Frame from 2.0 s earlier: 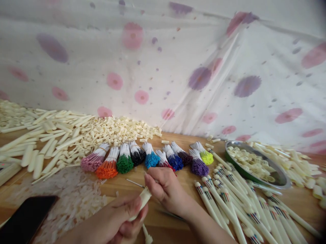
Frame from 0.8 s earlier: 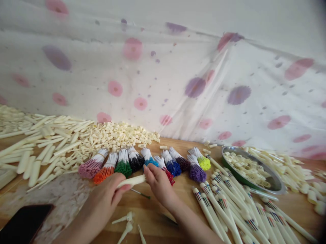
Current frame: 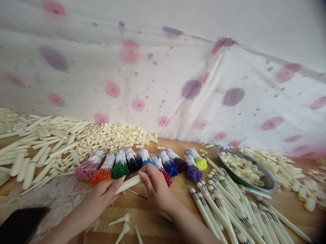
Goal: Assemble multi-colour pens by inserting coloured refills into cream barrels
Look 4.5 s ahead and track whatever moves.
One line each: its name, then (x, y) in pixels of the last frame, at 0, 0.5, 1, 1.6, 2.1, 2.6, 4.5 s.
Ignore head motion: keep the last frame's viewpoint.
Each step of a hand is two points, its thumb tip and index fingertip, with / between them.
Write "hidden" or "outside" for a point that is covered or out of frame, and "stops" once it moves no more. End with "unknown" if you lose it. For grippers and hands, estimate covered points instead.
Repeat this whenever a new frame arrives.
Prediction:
cream pen barrel: (129, 184) (127, 195) (128, 194) (129, 192) (125, 217) (131, 200) (50, 186)
left hand: (125, 180)/(124, 193) (127, 186)/(126, 206) (128, 186)/(127, 200) (130, 192)/(127, 204) (129, 203)/(133, 223) (133, 198)/(135, 206) (72, 157)/(68, 170)
right hand: (141, 171)/(144, 179) (140, 177)/(145, 185) (139, 175)/(146, 185) (140, 172)/(146, 185) (136, 200)/(137, 208) (136, 178)/(144, 191) (66, 191)/(72, 192)

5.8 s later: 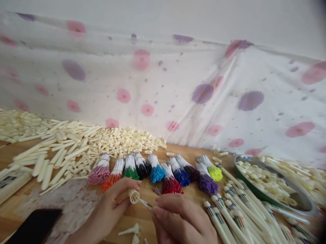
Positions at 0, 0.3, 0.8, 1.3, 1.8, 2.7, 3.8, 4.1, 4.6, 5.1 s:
cream pen barrel: (131, 195) (132, 196) (133, 196) (131, 202) (129, 217) (121, 221) (91, 193) (93, 193) (94, 195) (95, 196)
pink refill: (148, 205) (145, 204) (143, 202) (141, 197) (142, 204) (139, 202) hidden hidden hidden hidden
left hand: (132, 195)/(138, 191) (130, 199)/(139, 192) (132, 199)/(139, 192) (139, 208)/(144, 197) (142, 212)/(139, 220) (142, 197)/(143, 206) (110, 172)/(112, 172) (111, 172)/(109, 169) (110, 171)/(111, 169) (113, 173)/(111, 174)
right hand: (159, 214)/(147, 216) (154, 210)/(149, 211) (151, 207)/(146, 208) (144, 196)/(147, 204) (145, 198)/(150, 209) (148, 195)/(145, 197) (109, 188)/(112, 181) (114, 182)/(116, 181) (110, 191)/(110, 183) unknown

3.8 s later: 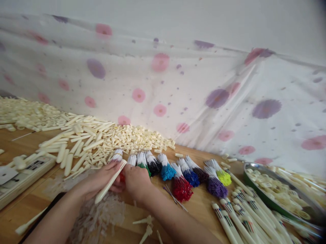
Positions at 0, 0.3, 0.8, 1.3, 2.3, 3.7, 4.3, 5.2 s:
cream pen barrel: (111, 182) (111, 183) (112, 184) (114, 186) (137, 190) (142, 197) (143, 192) (146, 197)
orange refill: hidden hidden hidden hidden (173, 195) (173, 194) (161, 191) (158, 198)
left hand: (128, 165)/(127, 165) (128, 165)/(123, 162) (127, 165)/(125, 163) (129, 166)/(127, 167) (143, 192)/(146, 186) (147, 200)/(152, 196) (149, 193)/(152, 191) (153, 199)/(155, 198)
right hand: (124, 180)/(126, 174) (129, 175)/(129, 174) (125, 182)/(124, 176) unknown

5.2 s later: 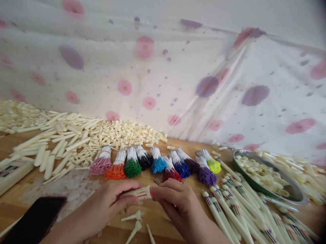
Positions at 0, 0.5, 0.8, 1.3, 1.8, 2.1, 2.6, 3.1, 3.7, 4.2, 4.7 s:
cream pen barrel: (130, 196) (134, 200) (135, 202) (137, 204) (137, 205) (136, 201) (110, 167) (120, 183) (121, 184) stops
orange refill: (142, 196) (144, 200) (145, 202) (147, 205) (148, 207) (147, 200) (116, 160) (124, 167) (125, 168) stops
left hand: (139, 197)/(142, 194) (141, 196)/(142, 206) (143, 201)/(140, 212) (145, 204)/(147, 211) (145, 206)/(150, 205) (146, 201)/(149, 199) (118, 158)/(117, 168) (128, 166)/(127, 173) (129, 166)/(128, 174) stops
right hand: (157, 196)/(146, 197) (158, 198)/(148, 202) (159, 199)/(153, 210) (158, 204)/(153, 214) (157, 208)/(151, 218) (160, 209)/(149, 204) (157, 174)/(155, 175) (135, 168)/(138, 168) (134, 171)/(136, 164) (136, 170)/(137, 163) unknown

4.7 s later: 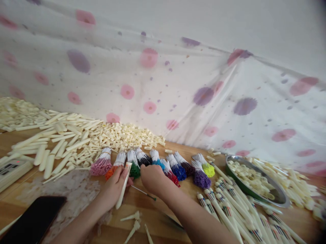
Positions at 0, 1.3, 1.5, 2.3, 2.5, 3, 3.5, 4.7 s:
cream pen barrel: (124, 186) (137, 191) (137, 192) (140, 196) (139, 196) (141, 197) (144, 199) (145, 200)
orange refill: (128, 170) (146, 187) (146, 188) (149, 192) (148, 192) (149, 193) (152, 194) (154, 196)
dark green refill: hidden (167, 186) (167, 188) (165, 192) (164, 191) (167, 190) (156, 197) (154, 200)
left hand: (131, 168)/(129, 177) (141, 195)/(146, 186) (140, 195)/(147, 186) (144, 199)/(150, 192) (143, 198)/(149, 191) (142, 199)/(148, 188) (145, 204)/(154, 192) (145, 204)/(155, 192)

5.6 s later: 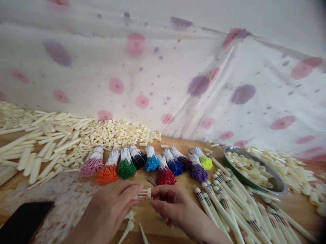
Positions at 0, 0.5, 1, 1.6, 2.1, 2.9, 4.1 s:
cream pen barrel: (133, 196) (128, 188) (118, 175) (121, 178) (128, 190) (135, 201) (135, 199)
orange refill: (143, 192) (137, 183) (124, 169) (127, 171) (137, 184) (142, 197) hidden
dark green refill: (143, 195) (137, 186) (126, 172) (128, 175) (136, 188) (141, 200) (141, 196)
light blue refill: hidden hidden hidden (147, 166) (161, 190) (162, 203) (148, 198)
left hand: (132, 195)/(144, 190) (129, 191)/(139, 186) (121, 176)/(123, 172) (125, 179)/(129, 174) (130, 192)/(140, 184) (136, 202)/(147, 194) (138, 201)/(149, 190)
right hand: (149, 203)/(143, 203) (149, 202)/(146, 201) (148, 164)/(149, 163) (156, 167)/(165, 176) (174, 189)/(187, 197) (167, 199)/(180, 205) (153, 196)/(148, 200)

